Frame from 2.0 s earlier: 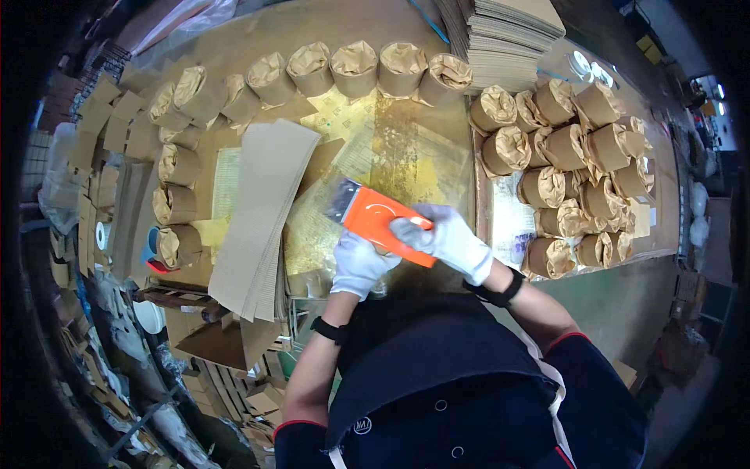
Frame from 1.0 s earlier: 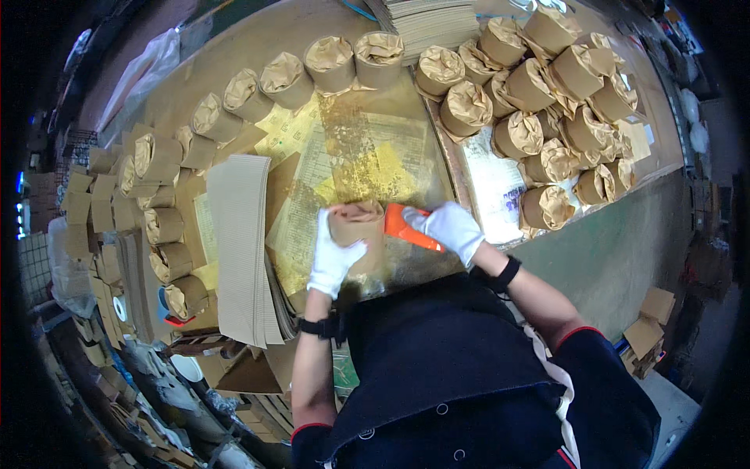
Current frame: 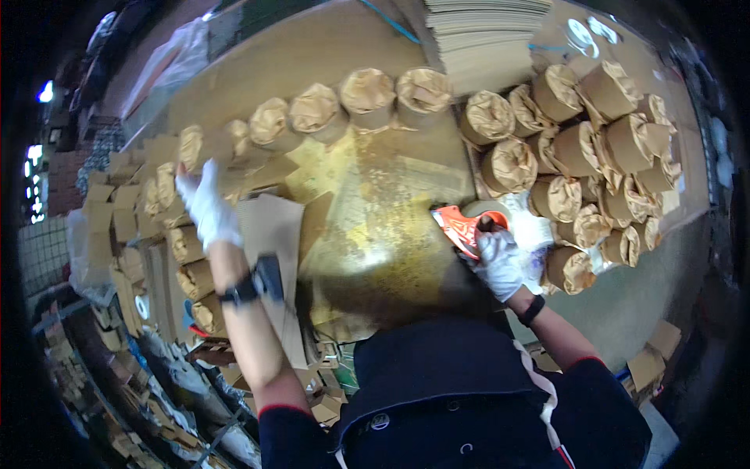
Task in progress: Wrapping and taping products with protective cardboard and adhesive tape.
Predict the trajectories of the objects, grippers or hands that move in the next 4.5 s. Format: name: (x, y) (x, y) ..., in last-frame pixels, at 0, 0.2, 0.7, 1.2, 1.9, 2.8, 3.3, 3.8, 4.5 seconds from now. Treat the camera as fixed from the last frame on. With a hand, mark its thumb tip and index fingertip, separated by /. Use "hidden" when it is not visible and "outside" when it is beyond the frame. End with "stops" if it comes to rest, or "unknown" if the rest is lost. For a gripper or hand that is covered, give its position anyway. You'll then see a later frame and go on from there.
orange tape dispenser: (471, 229) (472, 234) (482, 261) (471, 271) (510, 245) (510, 245) (510, 245) (510, 245) (461, 286)
paper-wrapped cylindrical product: (509, 166) (509, 166) (509, 166) (509, 166) (505, 157) (397, 278) (371, 270) (386, 279) (394, 282)
corrugated cardboard strip: hidden hidden hidden (269, 301) (273, 270) (358, 272) (371, 284) (383, 290) (393, 292)
left hand: (210, 162)/(182, 165) (273, 278)/(255, 238) (387, 312)/(384, 295) (405, 319)/(403, 306) (277, 340)/(245, 312) (378, 310)/(377, 296) (366, 274)/(353, 252) (399, 301)/(361, 260) (407, 304)/(375, 265)
right hand: (470, 258)/(477, 232) (479, 262)/(480, 237) (505, 284)/(489, 273) (498, 286)/(479, 280) (493, 176)/(503, 133) (384, 279)/(406, 238) (357, 264)/(363, 237) (394, 277)/(411, 268) (467, 301)/(477, 292)

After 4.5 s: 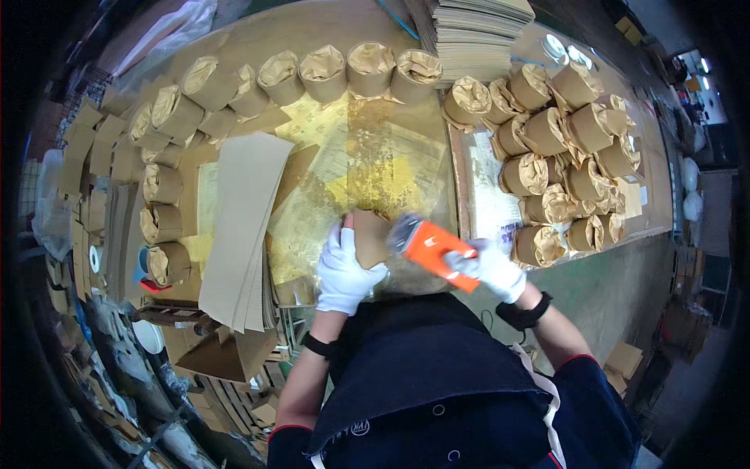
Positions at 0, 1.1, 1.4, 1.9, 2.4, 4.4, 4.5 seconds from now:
orange tape dispenser: (436, 250) (467, 170) (460, 176) (459, 181) (449, 164) (463, 161) (466, 161)
paper-wrapped cylindrical product: (369, 238) (350, 253) (271, 80) (256, 61) stops
corrugated cardboard strip: (370, 240) (355, 259) hidden hidden hidden hidden hidden
left hand: (380, 265)/(354, 215) (355, 270)/(328, 222) (306, 112)/(267, 66) (286, 90)/(273, 58) (388, 273)/(392, 256) (266, 256)/(225, 222) (267, 255)/(226, 221)
right hand: (443, 260)/(451, 259) (456, 194)/(480, 190) (442, 196)/(467, 182) (443, 199)/(464, 191) (439, 189)/(455, 183) (446, 181)/(459, 177) (450, 182)/(462, 179)

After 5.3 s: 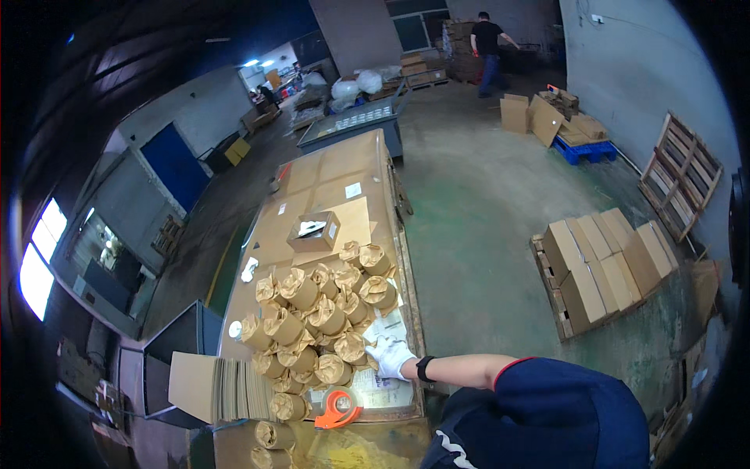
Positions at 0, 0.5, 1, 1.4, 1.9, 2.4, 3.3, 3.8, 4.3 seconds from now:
paper-wrapped cylindrical product: (382, 358) (376, 388) (377, 386) (380, 382) (380, 385) (379, 384) outside outside outside
left hand: outside outside outside outside outside outside outside outside (389, 464)/outside
right hand: (379, 369)/(366, 349) (380, 399)/(359, 385) (376, 401)/(359, 386) (390, 396)/(361, 388) (391, 394)/(364, 382) (377, 393)/(358, 372) outside outside (352, 440)/(353, 415)

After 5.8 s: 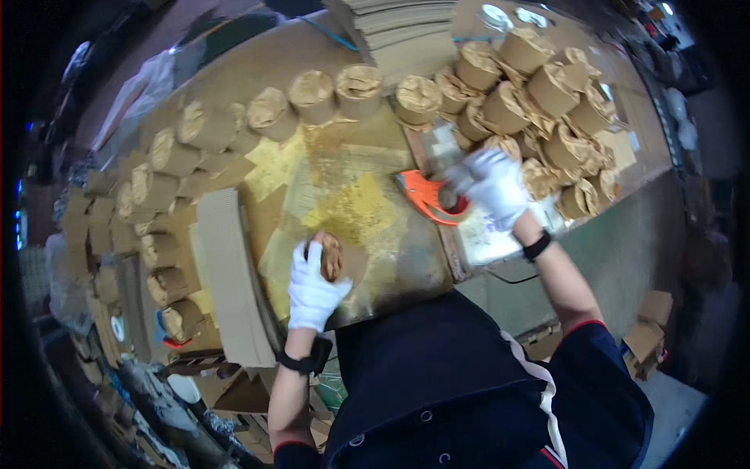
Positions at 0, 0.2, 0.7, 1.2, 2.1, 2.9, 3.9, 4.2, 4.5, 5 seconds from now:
orange tape dispenser: (434, 196) (434, 196) (434, 196) (434, 196) (434, 196) (434, 196) (433, 194) (366, 256) (420, 259) (407, 230)
paper-wrapped cylindrical product: (336, 260) (296, 181) (250, 93) stops
paper-wrapped cylindrical product: (554, 89) (561, 96) (561, 115) (575, 104) (387, 243) (338, 246) (367, 248) (333, 244) (304, 236) (358, 238)
corrugated cardboard strip: (348, 264) (309, 182) hidden hidden hidden hidden hidden hidden hidden hidden
corrugated cardboard strip: hidden hidden hidden (234, 256) (337, 244) (331, 255) (365, 254) (328, 249) (304, 241) (356, 241)
left hand: (343, 278)/(318, 233) (303, 198)/(259, 150) (243, 172)/(226, 153) (259, 332)/(221, 306) (374, 303)/(366, 289) (316, 249)/(306, 237) (378, 275)/(336, 238) (350, 275)/(319, 232) (306, 258)/(276, 234) (367, 267)/(339, 227)
right hand: (459, 174)/(472, 168) (547, 74)/(563, 70) (553, 93)/(571, 76) (566, 89)/(579, 71) (372, 236)/(373, 220) (311, 242)/(315, 220) (430, 223)/(448, 209) (382, 256)/(397, 259) (423, 246)/(424, 252) (422, 220)/(403, 211)

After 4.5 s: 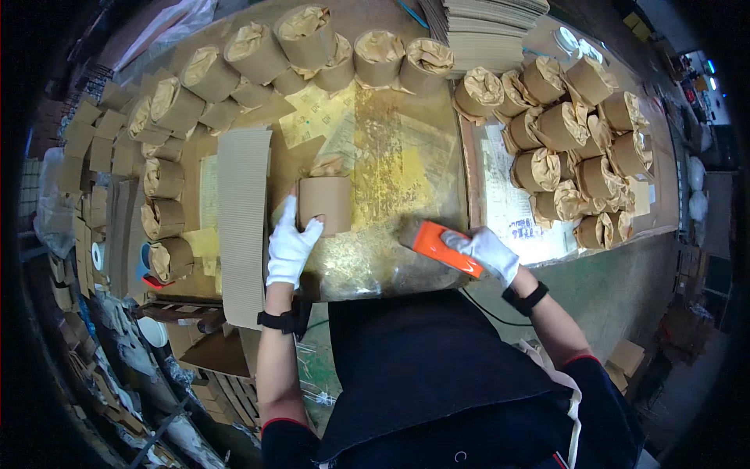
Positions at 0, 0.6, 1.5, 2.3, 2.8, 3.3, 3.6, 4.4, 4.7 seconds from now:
orange tape dispenser: (443, 247) (440, 215) (365, 169) (369, 188) (386, 188) (418, 237) (431, 245) (469, 189) (468, 188)
paper-wrapped cylindrical product: (325, 199) (380, 214) (367, 237) (347, 243) (362, 226) (377, 210) (378, 204) (374, 164) (359, 24)
corrugated cardboard strip: (325, 204) (383, 215) hidden hidden hidden (375, 214) (376, 206) (384, 168) hidden
left hand: (324, 222)/(296, 191) (387, 245)/(370, 196) (370, 239)/(360, 210) (279, 135)/(277, 135) (402, 239)/(380, 208) (386, 247)/(378, 188) (377, 226)/(360, 171) (373, 186)/(352, 126) (358, 49)/(351, 3)
right hand: (447, 235)/(444, 241) (455, 209)/(436, 195) (402, 135)/(374, 161) (390, 145)/(357, 158) (408, 152)/(381, 157) (421, 237)/(435, 244) (430, 244)/(450, 256) (479, 185)/(490, 186) (474, 162)/(481, 164)

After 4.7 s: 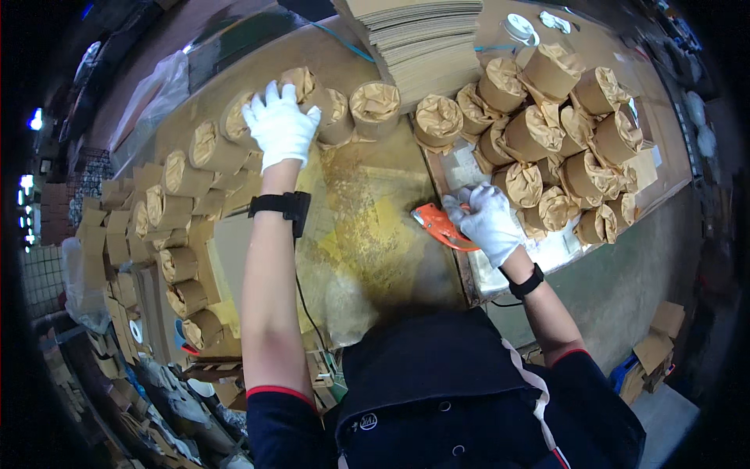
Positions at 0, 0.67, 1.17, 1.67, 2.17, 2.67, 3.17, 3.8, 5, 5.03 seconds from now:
orange tape dispenser: (448, 225) (455, 229) (455, 229) (455, 229) (455, 229) (455, 229) (455, 218) (381, 288) (423, 195) (426, 194)
paper-wrapped cylindrical product: (437, 122) (436, 118) (424, 225) (368, 292) (337, 275) (352, 286) (366, 285) (338, 283) (192, 340) (181, 326)
corrugated cardboard strip: hidden (253, 276) (335, 259) (328, 269) (344, 278) (356, 286) (370, 283) (342, 282) (205, 333) (192, 320)
left hand: (310, 115)/(287, 73) (290, 348)/(245, 323) (382, 300)/(353, 288) (359, 322)/(351, 311) (329, 272)/(320, 259) (371, 297)/(329, 269) (385, 296)/(341, 264) (365, 300)/(337, 261) (210, 341)/(176, 314) (190, 328)/(161, 307)
right hand: (448, 200)/(458, 197) (430, 138)/(430, 88) (435, 204)/(426, 191) (364, 292)/(373, 259) (327, 264)/(329, 243) (351, 277)/(373, 261) (451, 238)/(483, 226) (388, 292)/(409, 292) (419, 217)/(437, 198) (420, 217)/(438, 198)

